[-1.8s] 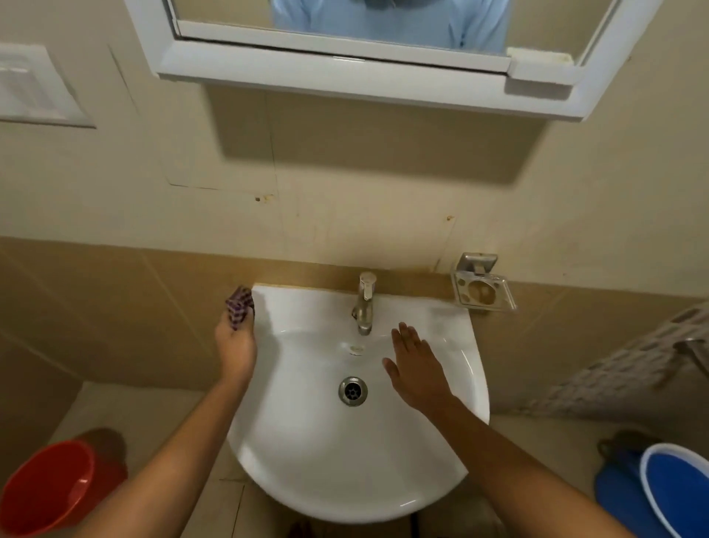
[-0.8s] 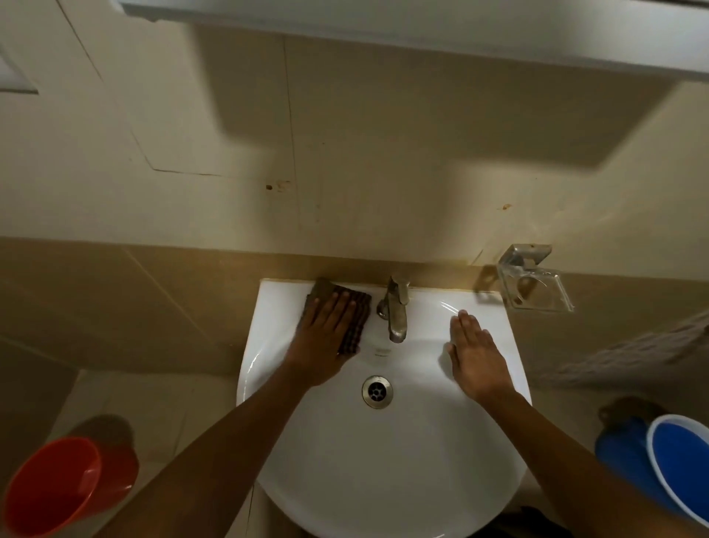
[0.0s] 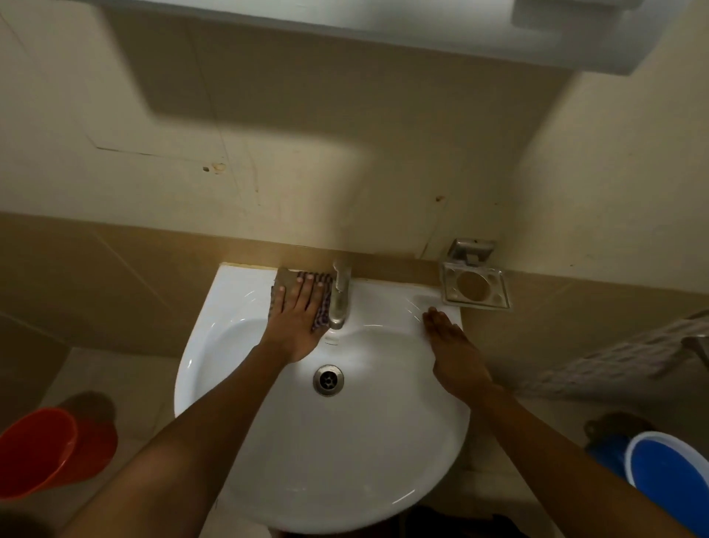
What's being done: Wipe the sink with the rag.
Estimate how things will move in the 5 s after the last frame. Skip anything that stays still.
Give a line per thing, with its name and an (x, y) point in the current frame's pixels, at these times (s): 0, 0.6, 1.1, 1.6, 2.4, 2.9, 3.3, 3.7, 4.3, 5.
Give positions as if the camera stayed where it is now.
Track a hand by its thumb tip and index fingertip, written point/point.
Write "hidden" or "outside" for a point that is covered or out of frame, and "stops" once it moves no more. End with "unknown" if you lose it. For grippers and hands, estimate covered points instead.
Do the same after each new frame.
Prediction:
dark purple checkered rag: (302, 296) (362, 325) (406, 318) (433, 321) (416, 454) (345, 500) (247, 486) (222, 412) (233, 380) (284, 444)
left hand: (331, 317)/(315, 290) (388, 348)/(364, 322) (445, 341)/(415, 299) (467, 339)/(450, 299) (432, 455)/(423, 432) (350, 532)/(354, 476) (241, 522)/(255, 467) (219, 429)/(238, 400) (233, 408)/(246, 372) (299, 467)/(295, 432)
right hand: (442, 350)/(432, 307) (461, 357)/(443, 313) (455, 352)/(452, 318) (470, 364)/(466, 340) (462, 436)/(455, 387) (407, 470)/(420, 443) (405, 479)/(413, 461) (406, 475)/(416, 454) (403, 479)/(415, 453) (422, 454)/(437, 430)

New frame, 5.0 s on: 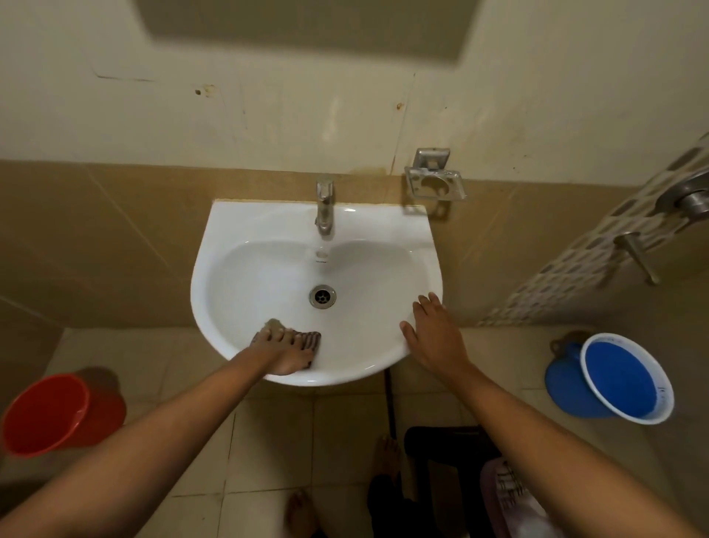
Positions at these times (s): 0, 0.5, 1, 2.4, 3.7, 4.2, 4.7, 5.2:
dark purple checkered rag: (290, 339) (365, 322) (377, 272) (363, 277) (340, 318) (397, 319) (317, 362) (238, 330)
left hand: (306, 351)/(298, 334) (387, 325)/(364, 313) (392, 251)/(367, 268) (391, 291)/(370, 280) (361, 324)/(343, 305) (395, 331)/(403, 315) (304, 388)/(324, 350) (223, 329)/(237, 314)
right hand: (405, 320)/(417, 309) (425, 291)/(426, 269) (432, 290)/(423, 272) (426, 292)/(419, 275) (426, 295)/(418, 270) (423, 293)/(418, 269) (422, 307)/(419, 281) (363, 342)/(362, 309)

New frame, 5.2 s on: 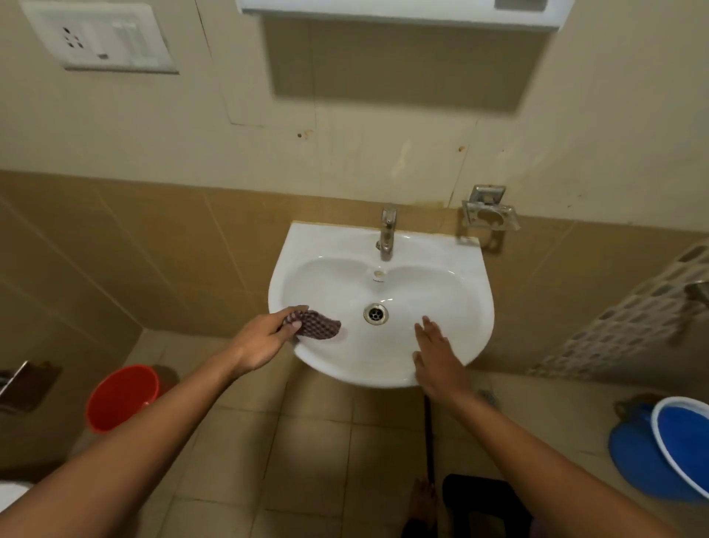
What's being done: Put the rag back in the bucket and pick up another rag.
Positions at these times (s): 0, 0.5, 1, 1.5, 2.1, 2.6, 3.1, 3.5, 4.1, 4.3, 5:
dark purple checkered rag: (312, 324) (342, 309) (374, 325) (414, 316) (399, 314) (363, 296) (401, 299) (526, 340) (689, 486) outside outside
left hand: (301, 320)/(312, 311) (306, 280)/(339, 277) (357, 309)/(367, 309) (385, 276)/(414, 289) (377, 305)/(380, 310) (373, 297)/(365, 299) (403, 308)/(410, 301) (522, 352)/(526, 348) (668, 484)/(681, 490) (668, 527)/(689, 537) outside
right hand: (417, 351)/(418, 321) (388, 289)/(342, 306) (378, 312)/(372, 308) (395, 290)/(379, 305) (393, 306)/(387, 303) (368, 285)/(365, 286) (407, 291)/(404, 293) (520, 347)/(521, 339) (684, 484)/(685, 478) outside/(691, 537) outside

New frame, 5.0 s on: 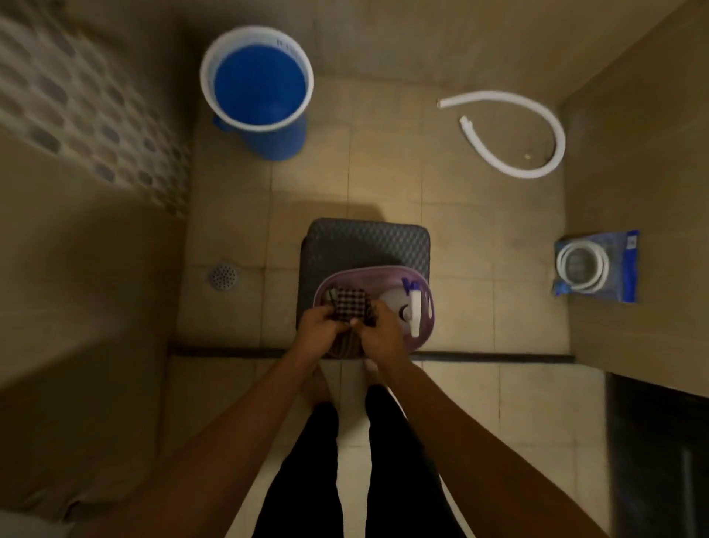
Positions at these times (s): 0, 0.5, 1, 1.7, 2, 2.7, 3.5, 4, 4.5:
dark purple checkered rag: (350, 316) (365, 317) (378, 316) (364, 311) (351, 309) stops
beige plaid rag: (331, 296) (331, 296) (348, 295) (324, 303) (307, 308) (309, 315) (305, 314) (304, 314) (305, 293)
left hand: (347, 327)/(348, 315) (341, 308)/(336, 299) (351, 308)/(336, 301) (327, 305)/(320, 296) (300, 308)/(297, 298) (302, 314)/(299, 303) (302, 312)/(302, 301) (303, 312)/(304, 299) (306, 291)/(305, 279)
right hand: (355, 320)/(362, 305) (370, 323)/(376, 308) (378, 324)/(388, 305) (378, 317)/(377, 298) (359, 308)/(360, 292) (349, 319)/(351, 308) (393, 325)/(411, 307) (405, 298)/(417, 306) (431, 313)/(428, 308)

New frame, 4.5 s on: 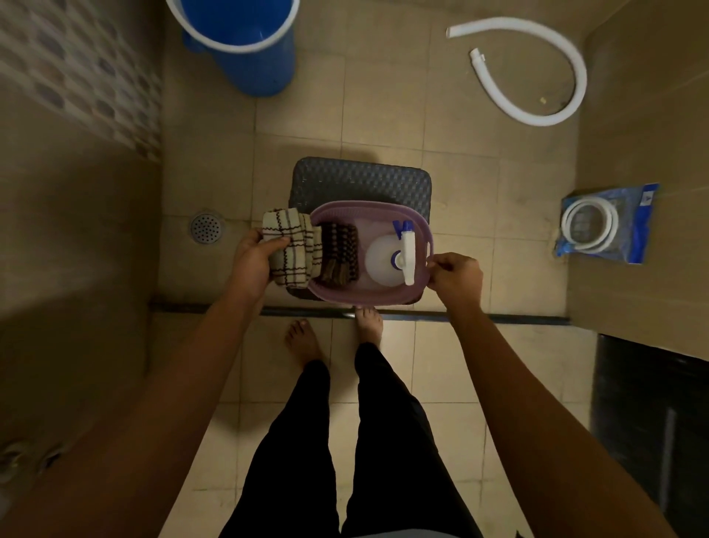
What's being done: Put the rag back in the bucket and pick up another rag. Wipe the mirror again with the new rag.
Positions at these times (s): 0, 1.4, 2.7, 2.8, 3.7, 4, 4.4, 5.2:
purple plastic basket: (367, 253) (404, 315) hidden hidden hidden hidden hidden hidden
left hand: (288, 240)/(288, 227) (274, 217)/(278, 195) unknown
right hand: (429, 268)/(425, 263) (288, 214)/(257, 221) unknown

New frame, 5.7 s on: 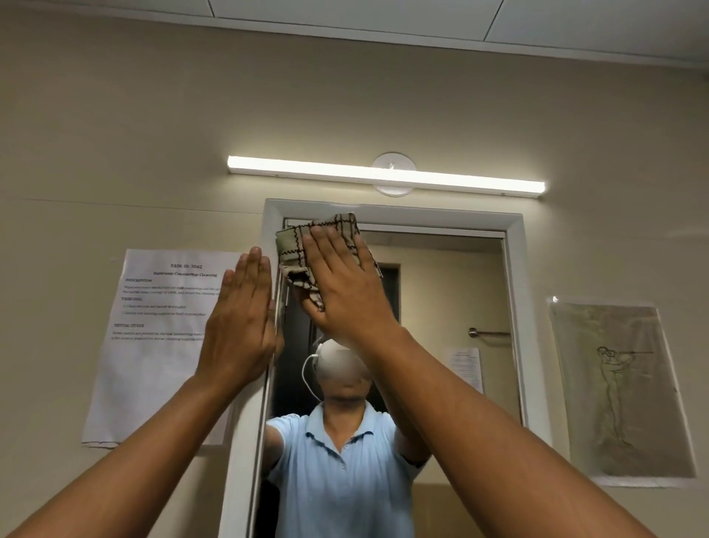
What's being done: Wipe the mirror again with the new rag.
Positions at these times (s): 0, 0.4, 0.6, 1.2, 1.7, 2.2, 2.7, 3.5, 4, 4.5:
beige plaid rag: (321, 257) (441, 262) (471, 261) (483, 337) (373, 256) (300, 309) (396, 301) (417, 341) (303, 332) (352, 373)
left hand: (272, 306)/(264, 257) (273, 305)/(265, 257) (273, 303)/(265, 256) (272, 304)/(265, 257) (272, 305)/(265, 257) (256, 328)/(256, 279) (251, 343)/(258, 291) (245, 359)/(252, 305) (247, 364)/(249, 313) (243, 380)/(251, 325)
right hand: (301, 291)/(311, 234) (416, 286)/(438, 234) (444, 283)/(477, 233) (450, 354)/(490, 311) (339, 277)/(369, 227) (269, 345)/(291, 286) (374, 336)/(393, 278) (379, 369)/(418, 318) (269, 369)/(294, 307) (332, 420)/(345, 352)

